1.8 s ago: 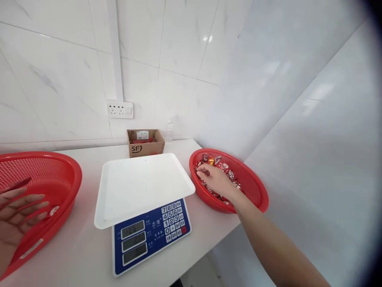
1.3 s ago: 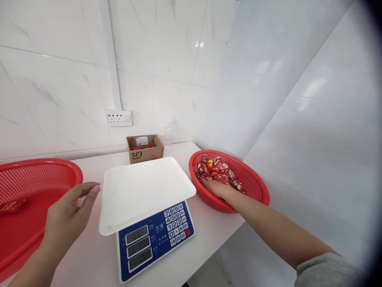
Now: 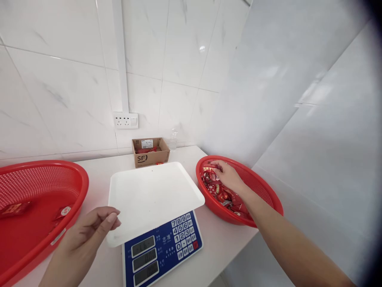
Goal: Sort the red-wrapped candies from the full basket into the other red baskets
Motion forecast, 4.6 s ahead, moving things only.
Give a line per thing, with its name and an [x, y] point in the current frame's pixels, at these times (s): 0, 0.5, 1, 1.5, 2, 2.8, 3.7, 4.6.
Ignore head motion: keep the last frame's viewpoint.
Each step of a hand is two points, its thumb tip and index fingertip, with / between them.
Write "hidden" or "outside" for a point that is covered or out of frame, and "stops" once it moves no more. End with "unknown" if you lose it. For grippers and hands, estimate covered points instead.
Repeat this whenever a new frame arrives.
red candy with cream picture: [209, 167] [149, 196] [141, 197] [142, 197] [148, 199] [146, 192] stops
dark red candy packet: hidden [167, 205] [166, 191] [161, 194] [165, 196] [170, 200] stops
left hand: [115, 215]/[114, 219] [145, 203]/[143, 188] [138, 202]/[137, 191] [140, 204]/[139, 190] [132, 212]/[143, 203] [121, 222]/[119, 210] [114, 234]/[117, 227] [110, 233]/[115, 227]
right hand: [214, 170]/[209, 165] [158, 191]/[152, 188] [164, 187]/[159, 177] [162, 183]/[160, 171] [153, 196]/[153, 195] [231, 198]/[226, 182] [223, 195]/[220, 185] [157, 205]/[152, 195]

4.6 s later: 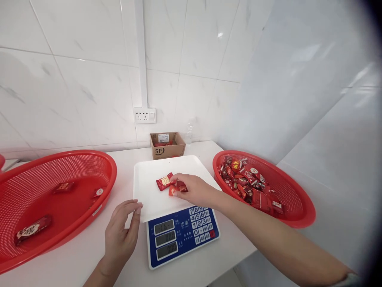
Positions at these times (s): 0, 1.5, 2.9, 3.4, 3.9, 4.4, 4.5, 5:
orange-red candy with yellow lettering: [175, 190] [169, 197] stops
plain red candy packet: [181, 186] [175, 169] stops
long red candy with black and white lettering: hidden hidden hidden [191, 169] [174, 183] stops
red candy with white net pattern: hidden hidden [228, 162] [201, 171] [204, 162] [232, 171] [232, 173] [226, 175]
right hand: [176, 192]/[171, 183] [237, 199]/[232, 189] [229, 163]/[229, 161] [202, 170]/[197, 167] [206, 164]/[204, 162] [235, 172]/[233, 170] [235, 174]/[234, 172] [227, 177]/[230, 179]

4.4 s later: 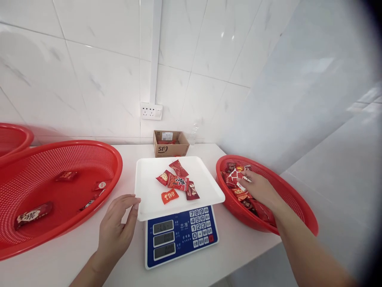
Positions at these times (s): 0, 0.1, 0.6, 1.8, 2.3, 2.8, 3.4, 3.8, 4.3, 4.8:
dark red candy packet: [192, 191] [192, 191] [192, 191] [192, 191] [192, 191] [193, 188] [196, 186] [204, 178] [200, 183] [183, 187]
red candy with white net pattern: [236, 176] [236, 179] [231, 180] [244, 181] hidden hidden hidden hidden hidden hidden
right hand: [239, 178]/[237, 176] [239, 180]/[238, 177] [233, 182]/[235, 184] [247, 186]/[246, 180] [217, 192]/[216, 179] [192, 195]/[186, 184] [201, 190]/[190, 183] [204, 176]/[200, 169] [200, 181]/[196, 178] [177, 191]/[176, 190]

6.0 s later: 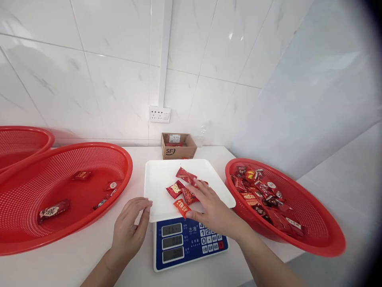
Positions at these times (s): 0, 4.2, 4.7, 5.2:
red candy with cream picture: [175, 190] [171, 179] [171, 178] [176, 178]
left hand: [146, 208]/[152, 206] [165, 183]/[172, 176] [156, 172]/[158, 177] [174, 182]/[180, 182]
right hand: [185, 213]/[187, 184] [248, 210]/[245, 202] stops

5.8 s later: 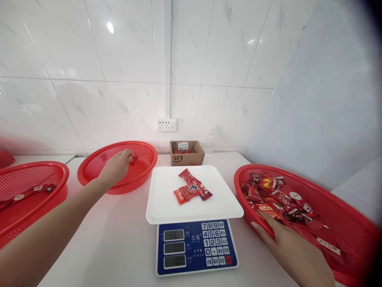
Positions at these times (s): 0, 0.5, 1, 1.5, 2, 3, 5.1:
red candy with cream picture: [132, 159] [129, 176] [129, 176] [129, 176] [129, 176] [129, 176] hidden
dark red candy packet: [204, 192] [204, 192] [204, 192] [204, 192] [204, 192] [201, 180] hidden
orange-red candy with yellow lettering: [181, 195] [181, 195] [181, 195] [183, 203] [165, 188] [139, 168] hidden
long red candy with black and white lettering: [192, 189] [192, 189] [186, 179] [180, 197] [148, 160] hidden hidden
left hand: [129, 157]/[133, 157] [187, 188]/[181, 183] [191, 186]/[182, 183] [178, 207]/[182, 198] [150, 162]/[151, 160] [195, 185]/[191, 180] [137, 201]/[140, 198]
right hand: [259, 222]/[259, 213] [259, 221]/[260, 213] [260, 221]/[261, 212] [260, 221]/[260, 213] [260, 221]/[260, 213] [262, 222]/[260, 215] [263, 198]/[255, 191]

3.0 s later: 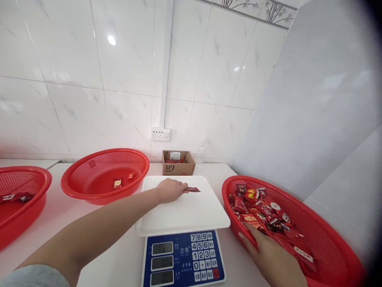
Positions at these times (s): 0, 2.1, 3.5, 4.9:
red candy with white net pattern: hidden hidden [188, 185] [181, 192]
left hand: [186, 194]/[182, 190] [126, 211]/[128, 208] stops
right hand: [247, 232]/[245, 225] [248, 208]/[241, 202] [189, 184]/[188, 184] [180, 208]/[174, 202]

